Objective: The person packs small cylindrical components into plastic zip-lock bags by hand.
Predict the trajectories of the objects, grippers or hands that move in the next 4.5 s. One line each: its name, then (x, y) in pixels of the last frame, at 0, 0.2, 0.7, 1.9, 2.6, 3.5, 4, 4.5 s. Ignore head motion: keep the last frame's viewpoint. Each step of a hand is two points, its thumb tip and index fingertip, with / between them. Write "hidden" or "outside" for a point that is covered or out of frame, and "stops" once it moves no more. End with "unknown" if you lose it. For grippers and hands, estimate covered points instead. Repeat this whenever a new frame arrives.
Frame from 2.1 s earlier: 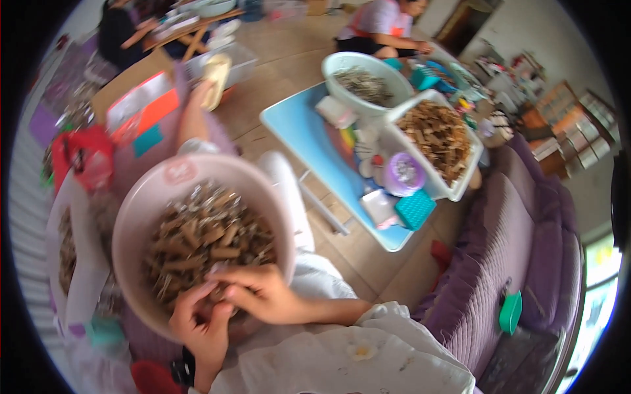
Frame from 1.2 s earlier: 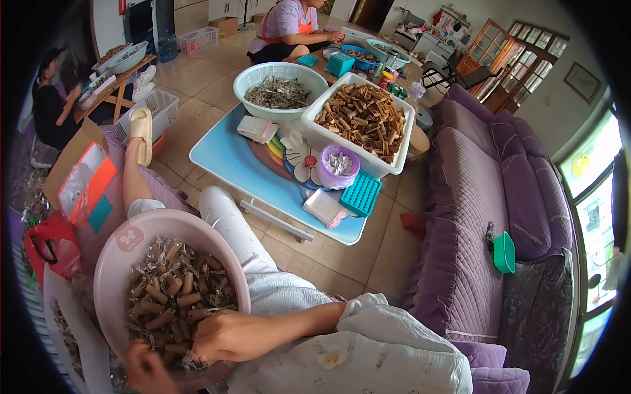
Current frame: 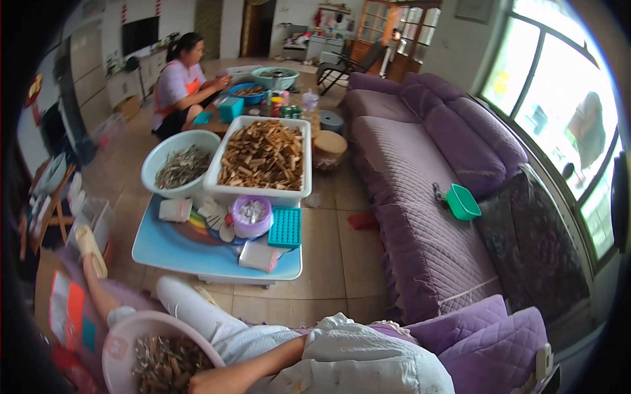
clear zip bag with a tan cylinder inside: hidden hidden hidden outside outside (187, 384) hidden hidden
right hand: outside outside outside outside (190, 393)/outside (173, 376)/(181, 367) (244, 242)/(246, 235) (262, 248)/(269, 246)

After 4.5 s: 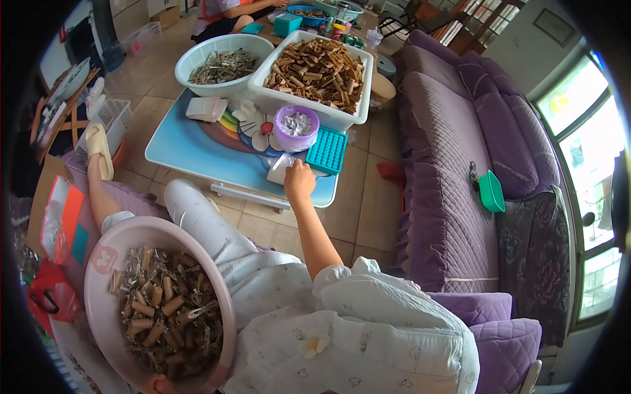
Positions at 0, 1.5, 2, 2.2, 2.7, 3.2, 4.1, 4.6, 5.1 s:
small clear zip-lock bag: (283, 167) (169, 367) (163, 377) (212, 374) (208, 369) (204, 363) (166, 342) (176, 343) (188, 350)
tan cylinder with bundled cord: hidden hidden (139, 277) (131, 276) (139, 307) (143, 318) (164, 329) (167, 328) (183, 341)
left hand: (155, 382)/(162, 374) (176, 377)/(153, 368) (174, 379)/(173, 375) (197, 371)/(191, 367) (219, 353)/(219, 349) (191, 359)/(185, 357) (177, 365)/(161, 358) (185, 357)/(164, 347) (193, 356)/(168, 341)
right hand: (288, 169)/(296, 167) (177, 291)/(169, 283) (145, 292)/(144, 297) (135, 279)/(130, 287) (145, 325)/(142, 315) (152, 321)/(142, 316) (182, 335)/(156, 310) (177, 329)/(163, 315) (188, 335)/(175, 324)

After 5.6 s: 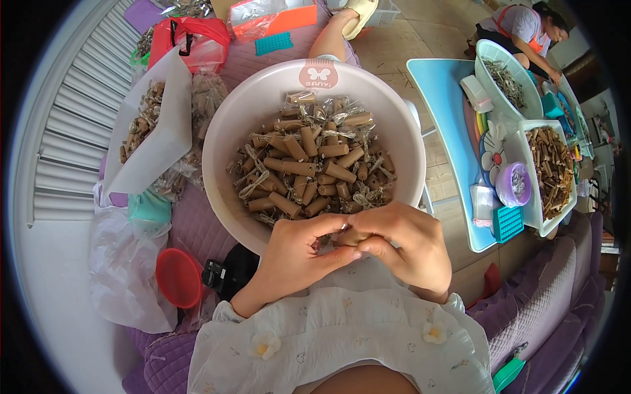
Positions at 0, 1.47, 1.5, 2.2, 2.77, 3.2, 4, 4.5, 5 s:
small clear zip-lock bag: (342, 239) (339, 209) (339, 210) hidden hidden (378, 208) (387, 244) (352, 120) (351, 112)
tan cylinder with bundled cord: (353, 237) hidden hidden hidden hidden (379, 218) (383, 248) (355, 127) (352, 113)
left hand: (354, 254)/(352, 223) (328, 204)/(326, 187) (327, 204)/(325, 188) (333, 211)/(337, 208) (339, 218)/(340, 213) (256, 195)/(267, 190) (345, 226)/(334, 234) (333, 231)/(313, 228) (311, 214)/(304, 213)
right hand: (359, 246)/(357, 230) (339, 202)/(341, 190) (340, 202)/(341, 190) (356, 221)/(354, 216) (359, 223)/(356, 217) (391, 207)/(387, 210) (385, 197)/(391, 209) (376, 126)/(386, 123) (482, 203)/(491, 211)

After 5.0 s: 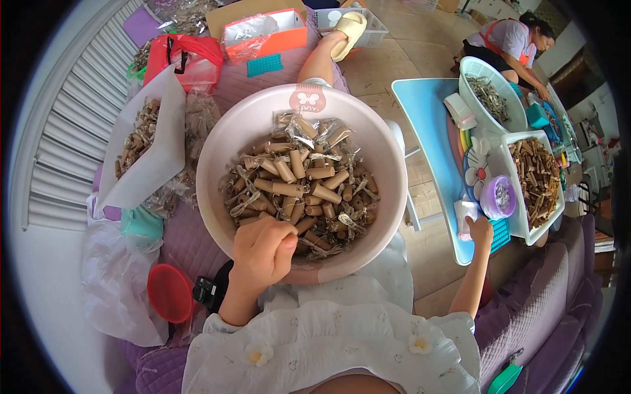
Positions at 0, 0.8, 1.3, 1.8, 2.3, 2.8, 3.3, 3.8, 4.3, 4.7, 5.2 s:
small clear zip-lock bag: hidden (487, 207) (388, 203) (301, 213) (283, 202) (323, 231) (318, 196) (298, 188) (276, 189) (312, 217) (331, 221)
tan cylinder with bundled cord: hidden hidden hidden hidden hidden hidden hidden hidden (326, 191) (362, 138) (386, 125)
left hand: (297, 232)/(291, 231) (305, 222)/(301, 222) (326, 245)/(316, 215) (285, 214)/(292, 200) (277, 207)/(267, 188) (300, 230)/(307, 229) (306, 221)/(305, 200) (295, 217)/(289, 195) (281, 206)/(280, 195) (308, 227)/(309, 221) (325, 241)/(327, 235)
right hand: (468, 216)/(476, 223) (483, 212)/(481, 221) (391, 214)/(394, 218) (344, 197)/(341, 207) (315, 229)/(320, 205) (337, 199)/(315, 179) (325, 200)/(330, 161) (356, 158)/(354, 143) (328, 202)/(337, 190) (365, 136)/(342, 139) (404, 123)/(373, 119)

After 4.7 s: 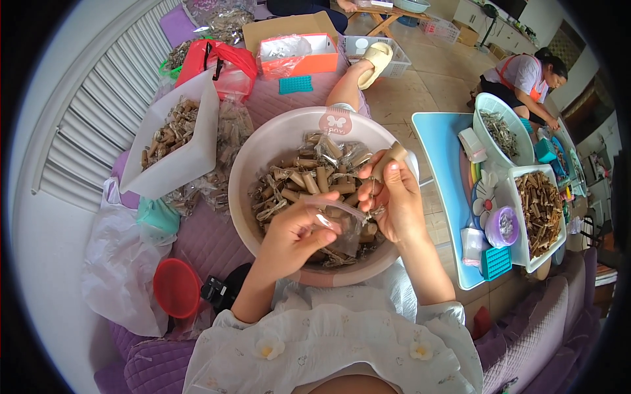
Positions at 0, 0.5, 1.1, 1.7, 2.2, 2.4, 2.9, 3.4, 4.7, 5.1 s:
small clear zip-lock bag: (338, 226) (354, 231) (361, 225) (328, 241) (365, 281) (361, 265) (352, 232) (339, 207) (320, 198) (328, 212)
tan cylinder with bundled cord: (388, 162) (410, 152) (416, 148) (364, 175) (370, 195) (350, 226) (367, 228) (406, 192) (339, 186) (328, 206)
left hand: (334, 233)/(335, 228) (347, 248)/(349, 243) (355, 249)/(358, 243) (339, 245)/(343, 241) (351, 273)/(353, 269) (350, 270)/(351, 266) (342, 246)/(341, 243) (324, 225)/(323, 215) (316, 205)/(312, 188) (327, 223)/(324, 209)
right hand: (391, 160)/(371, 161) (424, 151)/(400, 146) (431, 148)/(405, 141) (371, 173)/(350, 175) (360, 215)/(367, 201) (355, 233)/(351, 215) (360, 227)/(352, 204) (405, 202)/(411, 180) (348, 189)/(349, 176) (345, 203)/(341, 186)

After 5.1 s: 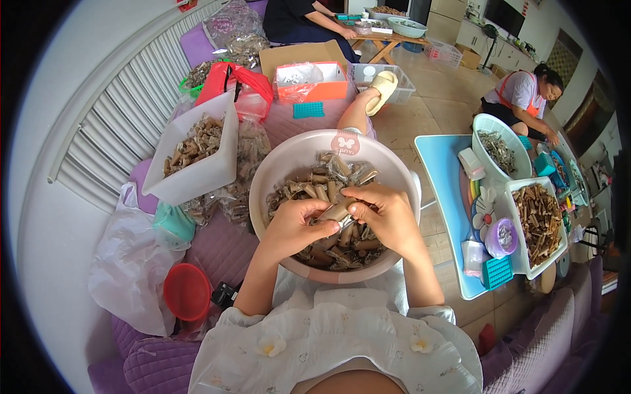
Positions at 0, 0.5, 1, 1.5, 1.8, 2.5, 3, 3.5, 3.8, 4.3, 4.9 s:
small clear zip-lock bag: (337, 217) (333, 230) (333, 234) (335, 215) (336, 214) (343, 241) (350, 250) (358, 230) (352, 234) (350, 241) (372, 243)
tan cylinder with bundled cord: (337, 211) (330, 223) (327, 242) (332, 228) (335, 220) (347, 240) (357, 255) (359, 232) (353, 238) (350, 243) (370, 244)
left hand: (336, 226)/(334, 215) (337, 233)/(335, 225) (335, 227)/(336, 214) (338, 224)/(335, 208) (337, 220)/(326, 205) (330, 222)/(330, 218) (265, 189)/(271, 184) (330, 213)/(333, 219) (326, 214)/(320, 231) (333, 220)/(325, 230) (341, 230)/(329, 235)
right hand: (352, 208)/(348, 193) (340, 221)/(341, 210) (333, 237)/(337, 210) (344, 214)/(337, 210) (349, 211)/(340, 210) (342, 224)/(341, 220) (358, 229)/(354, 230) (372, 201)/(357, 208) (364, 207)/(351, 212) (351, 215)/(340, 214) (381, 204)/(375, 219)

